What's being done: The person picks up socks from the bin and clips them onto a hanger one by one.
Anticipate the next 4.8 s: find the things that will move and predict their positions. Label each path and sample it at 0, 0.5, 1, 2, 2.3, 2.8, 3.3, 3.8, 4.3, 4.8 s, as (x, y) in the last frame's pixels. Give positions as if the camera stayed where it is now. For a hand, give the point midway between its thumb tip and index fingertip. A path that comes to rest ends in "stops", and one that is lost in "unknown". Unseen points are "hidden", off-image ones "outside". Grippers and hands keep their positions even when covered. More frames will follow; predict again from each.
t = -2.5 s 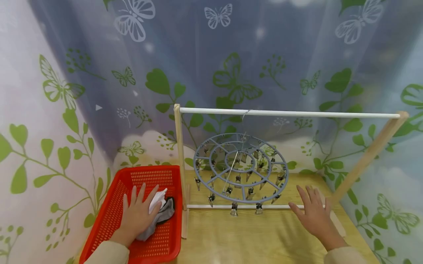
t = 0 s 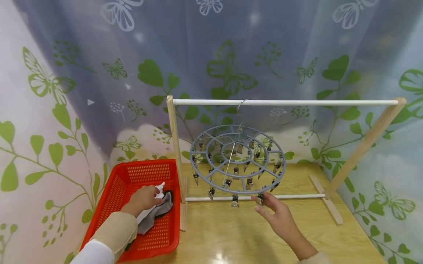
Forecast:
gray sock: (155, 213) (155, 213) (155, 213) (166, 205) (159, 206) (156, 211) (164, 204) (172, 202) (183, 209) (203, 216)
left hand: (164, 195) (166, 196) (169, 197) (169, 192) (164, 186) (167, 185) (170, 181) (179, 183) (191, 185) (205, 193)
right hand: (253, 195) (249, 197) (246, 197) (235, 200) (232, 198) (230, 197) (227, 196) (223, 195) stops

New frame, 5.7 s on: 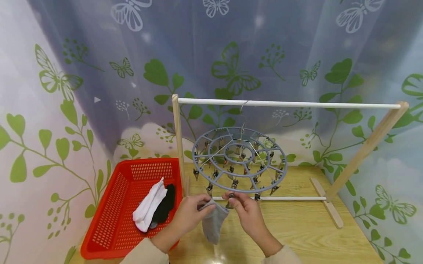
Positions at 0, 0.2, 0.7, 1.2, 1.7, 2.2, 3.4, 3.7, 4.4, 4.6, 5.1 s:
gray sock: (214, 221) (215, 221) (221, 220) (222, 220) (225, 224) (227, 225) (233, 224) (264, 213) stops
left hand: (216, 200) (217, 202) (222, 202) (222, 203) (225, 206) (226, 204) (230, 213) (232, 218) (232, 224) (229, 225) (223, 224)
right hand: (226, 192) (226, 192) (229, 190) (231, 190) (232, 190) (231, 191) (234, 199) (224, 197) (224, 194) (224, 193) (228, 190)

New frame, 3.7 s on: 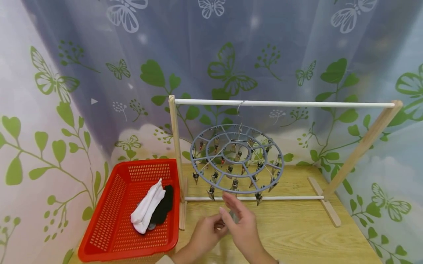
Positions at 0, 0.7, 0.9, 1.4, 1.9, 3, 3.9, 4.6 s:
left hand: (230, 218) (230, 224) (227, 225) (222, 224) (207, 212) (161, 189) (156, 187) (162, 194)

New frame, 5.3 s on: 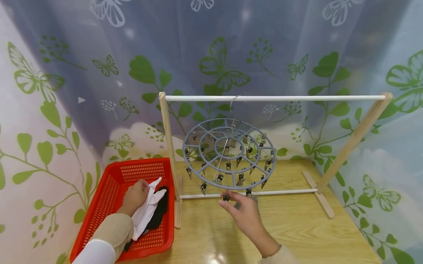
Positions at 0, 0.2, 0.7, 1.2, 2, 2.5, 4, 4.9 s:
white sock: (147, 202) (148, 201) (149, 199) (152, 193) (163, 195) (176, 200) (203, 214) (205, 217)
left hand: (152, 185) (150, 180) (158, 183) (158, 177) (168, 178) (180, 183) (207, 199) (210, 203)

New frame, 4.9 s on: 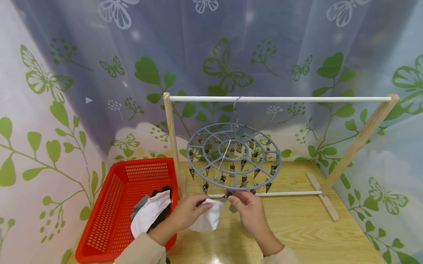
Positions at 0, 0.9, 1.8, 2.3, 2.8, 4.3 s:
white sock: (208, 216) (211, 216) (210, 218) (256, 212) stops
left hand: (212, 202) (216, 198) (218, 199) (204, 186) (197, 168) (214, 180)

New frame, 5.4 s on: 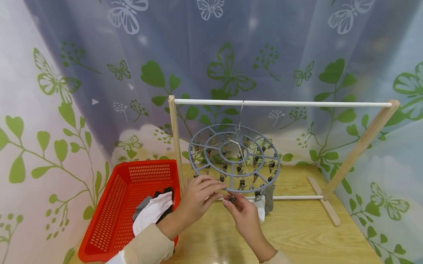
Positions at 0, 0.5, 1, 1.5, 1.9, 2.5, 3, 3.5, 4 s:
white sock: (152, 212) (152, 212) (152, 212) (152, 212) (152, 212) (152, 212) (152, 212) (162, 209) (162, 210)
left hand: (224, 188) (211, 183) (194, 183) (186, 183) (175, 181) (171, 182) (170, 189) (170, 195) (170, 196)

